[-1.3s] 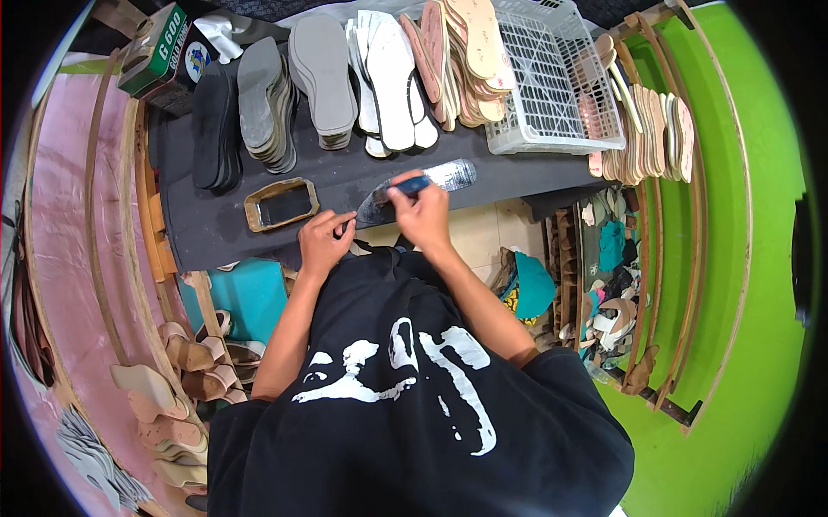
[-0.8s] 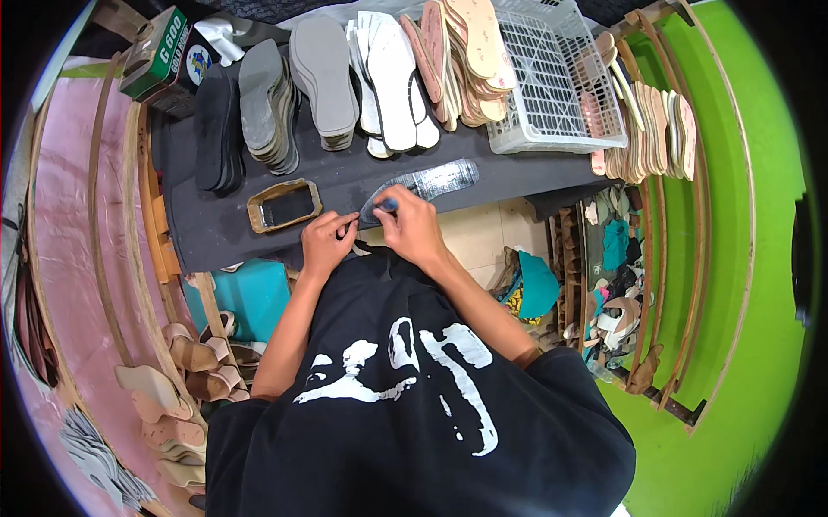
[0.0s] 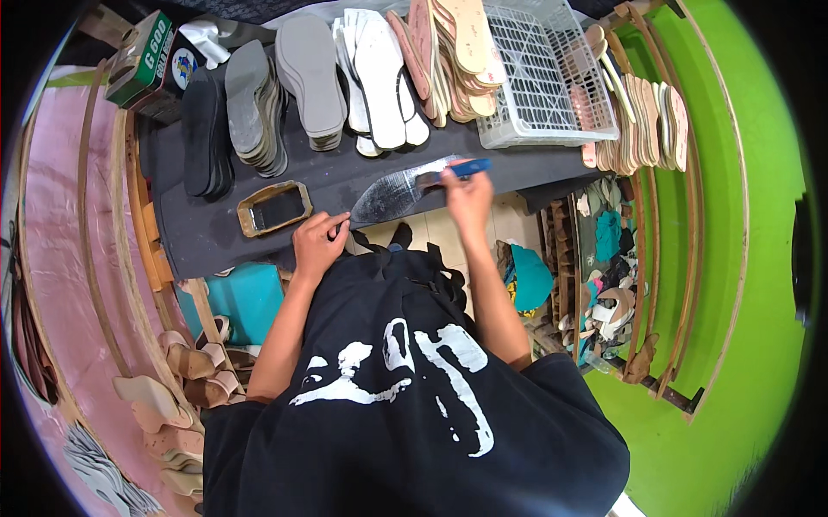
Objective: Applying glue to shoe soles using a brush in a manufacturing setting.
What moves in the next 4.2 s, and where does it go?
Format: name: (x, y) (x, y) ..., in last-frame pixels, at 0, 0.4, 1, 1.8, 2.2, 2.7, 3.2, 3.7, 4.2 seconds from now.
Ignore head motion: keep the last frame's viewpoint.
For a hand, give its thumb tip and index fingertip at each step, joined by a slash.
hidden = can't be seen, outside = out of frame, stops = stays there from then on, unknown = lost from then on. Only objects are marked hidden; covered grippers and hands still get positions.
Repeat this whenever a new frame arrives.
blue-handled glue brush: (452, 172) (377, 223) (363, 209) (312, 192) (301, 199) stops
glossy black shoe sole: (406, 186) (408, 183) (417, 178) (392, 192) (392, 192) (406, 188) (408, 187) (409, 184) (437, 183)
left hand: (343, 223)/(346, 214) (344, 223)/(346, 214) (345, 223)/(347, 215) (286, 234)/(266, 214) (262, 238)/(242, 222) (368, 246)/(347, 207) (378, 237)/(342, 205) (365, 231)/(345, 207) (379, 237)/(366, 211)
right hand: (439, 173)/(444, 167) (385, 221)/(379, 209) (383, 205)/(372, 191) (307, 195)/(313, 185) (301, 203)/(312, 172) (463, 171)/(464, 154) (457, 189)/(460, 160) (468, 169)/(466, 148) (497, 163)/(484, 143)

